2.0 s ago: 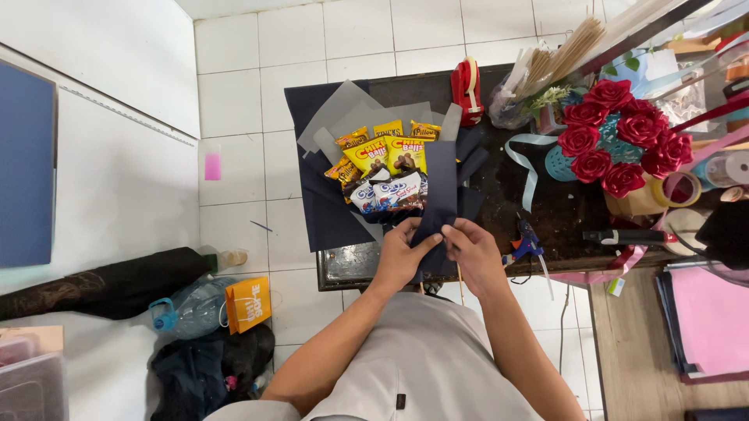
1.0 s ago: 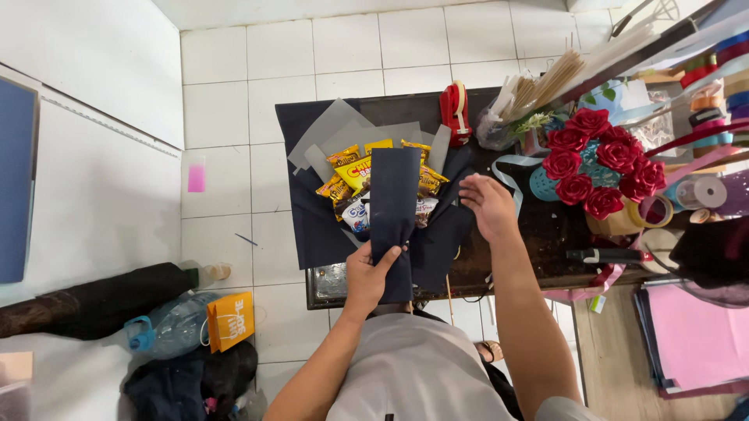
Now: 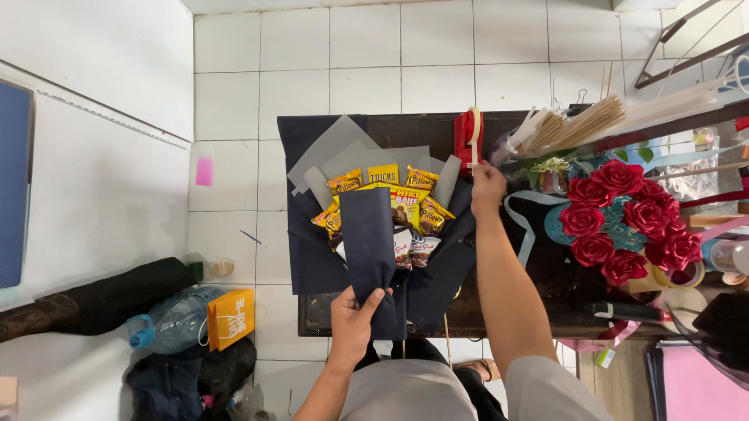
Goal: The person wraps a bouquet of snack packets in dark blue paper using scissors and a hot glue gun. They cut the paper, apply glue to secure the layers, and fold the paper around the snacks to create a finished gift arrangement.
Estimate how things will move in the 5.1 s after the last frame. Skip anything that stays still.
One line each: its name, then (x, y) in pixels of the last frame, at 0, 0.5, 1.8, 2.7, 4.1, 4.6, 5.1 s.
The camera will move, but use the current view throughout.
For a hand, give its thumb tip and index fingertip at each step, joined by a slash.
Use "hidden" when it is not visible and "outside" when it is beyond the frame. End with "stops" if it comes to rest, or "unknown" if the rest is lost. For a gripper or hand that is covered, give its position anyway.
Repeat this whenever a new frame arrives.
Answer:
folded dark blue wrapping paper: (371, 257) (367, 244) (432, 319) (386, 290) (393, 284) (386, 287) (357, 282)
left hand: (381, 290)/(384, 288) (379, 280)/(382, 276) (424, 358)/(425, 339) (403, 310)/(405, 302) (399, 302)/(399, 294) (398, 305)/(403, 287) (333, 267)/(322, 248)
right hand: (479, 166)/(474, 164) (473, 185)/(470, 182) (435, 383)/(460, 390) (412, 318)/(407, 320) (406, 301)/(406, 303) (400, 311)/(402, 310) (367, 303)/(371, 301)

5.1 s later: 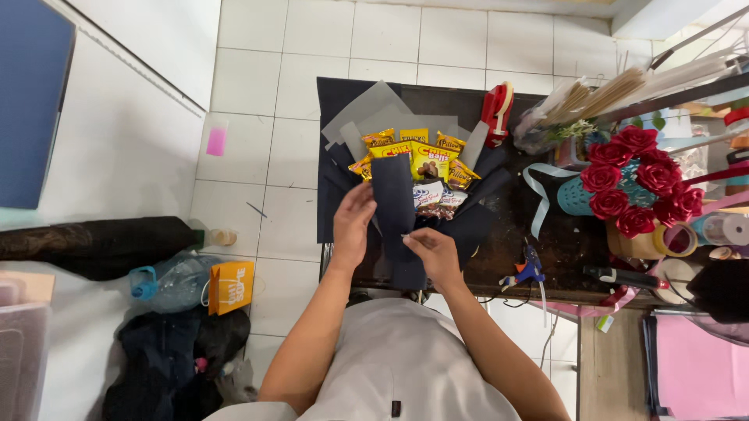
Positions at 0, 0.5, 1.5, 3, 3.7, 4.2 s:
folded dark blue wrapping paper: (397, 218) (380, 222) (383, 214) stops
left hand: (376, 201)/(366, 184) (396, 240)/(396, 235) (394, 216)/(388, 216) (401, 218)/(393, 216) stops
right hand: (404, 237)/(407, 237) (399, 236)/(399, 237) (404, 230)/(403, 220) (392, 245)/(417, 218) (396, 249)/(422, 221) (407, 233)/(410, 224)

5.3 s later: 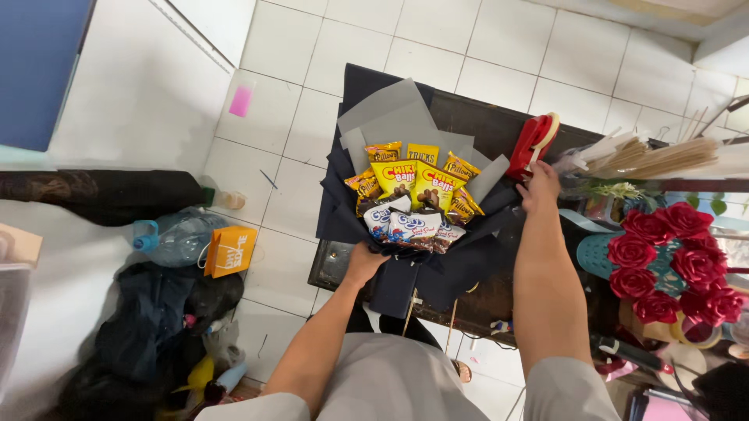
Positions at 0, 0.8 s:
right hand: (534, 160)/(539, 161) (547, 189)/(546, 187)

